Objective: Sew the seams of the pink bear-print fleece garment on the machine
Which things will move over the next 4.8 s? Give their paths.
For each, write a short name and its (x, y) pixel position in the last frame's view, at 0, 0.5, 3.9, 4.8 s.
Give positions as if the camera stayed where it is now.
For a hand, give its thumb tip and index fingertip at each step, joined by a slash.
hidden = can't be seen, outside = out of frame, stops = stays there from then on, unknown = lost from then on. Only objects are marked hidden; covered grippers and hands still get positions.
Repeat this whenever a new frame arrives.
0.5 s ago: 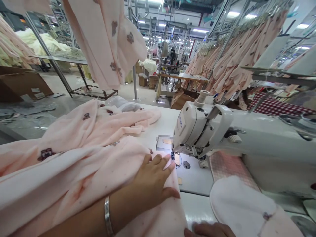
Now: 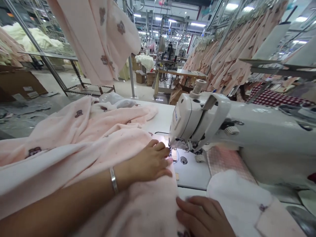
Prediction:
pink bear-print fleece garment: (104, 158) (101, 164) (86, 168) (86, 163)
left hand: (174, 173)/(171, 162) (171, 206)/(174, 184) (157, 160)/(163, 163) (169, 181)/(171, 165)

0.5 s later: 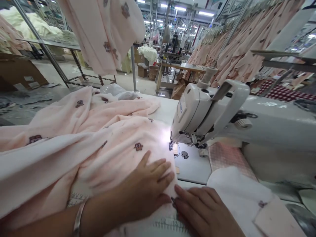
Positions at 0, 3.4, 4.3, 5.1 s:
pink bear-print fleece garment: (101, 155) (86, 158) (86, 154) (102, 152)
left hand: (171, 199)/(175, 178) (158, 154)/(164, 157) (170, 174)/(172, 159) (167, 179)/(165, 180)
right hand: (184, 210)/(178, 203) (187, 222)/(176, 203) (188, 152)/(186, 155) (175, 213)/(167, 203)

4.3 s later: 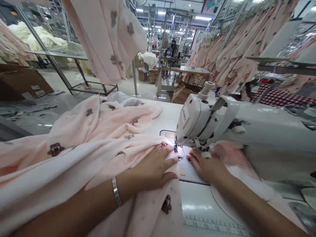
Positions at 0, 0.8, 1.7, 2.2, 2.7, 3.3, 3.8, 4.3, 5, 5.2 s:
pink bear-print fleece garment: (101, 158) (115, 156) (108, 149) (103, 146) (107, 140) (104, 150) (106, 150) (105, 149) (110, 150) (115, 152)
left hand: (177, 175)/(178, 161) (174, 180)/(173, 181) (172, 151)/(170, 154) (167, 147)/(170, 147) (171, 140)/(172, 137) (169, 176)/(167, 182) (167, 177)/(168, 180) (168, 170)/(168, 169) (170, 155)/(166, 150) (165, 166)/(169, 150)
right hand: (192, 154)/(191, 156) (184, 210)/(176, 201) (180, 173)/(182, 168) (184, 168)/(186, 173) (185, 168)/(181, 166) (179, 184)/(177, 184) (178, 176)/(175, 179) (180, 183)/(179, 178) (200, 182)/(200, 183) (174, 207)/(167, 166)

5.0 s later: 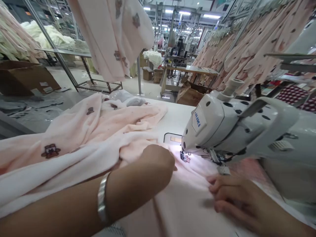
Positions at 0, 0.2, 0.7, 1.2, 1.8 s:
pink bear-print fleece garment: (109, 155) (115, 157) (105, 163) (113, 159) (107, 159)
left hand: (176, 163)/(171, 157) (169, 175)/(175, 156) (173, 178)/(172, 177) (177, 180)/(176, 185) (176, 169)/(186, 171)
right hand: (212, 201)/(212, 202) (181, 231)/(173, 177) (205, 188)/(195, 180) (191, 184)/(190, 192) (195, 183)/(193, 189)

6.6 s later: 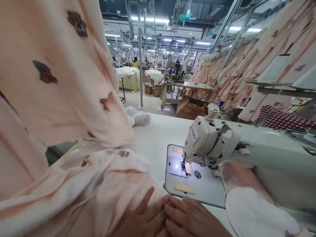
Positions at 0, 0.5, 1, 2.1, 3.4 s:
pink bear-print fleece garment: (94, 184) (122, 161) (122, 159) (120, 158) (115, 157)
left hand: (161, 227)/(170, 213) (178, 159)/(178, 148) (179, 172)/(182, 174) (182, 175)/(181, 180) (184, 165)/(179, 166)
right hand: outside/(166, 225) (199, 190)/(191, 178) (195, 186)/(188, 183) (189, 185)/(184, 186) (198, 170)/(196, 172)

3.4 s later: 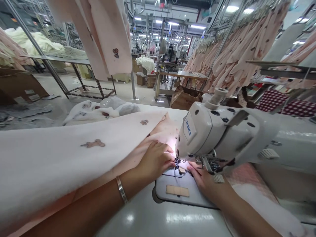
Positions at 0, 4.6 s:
pink bear-print fleece garment: (89, 161) (15, 191)
left hand: (176, 164)/(171, 165) (189, 227)/(176, 177)
right hand: (193, 168)/(190, 170) (137, 208)/(141, 180)

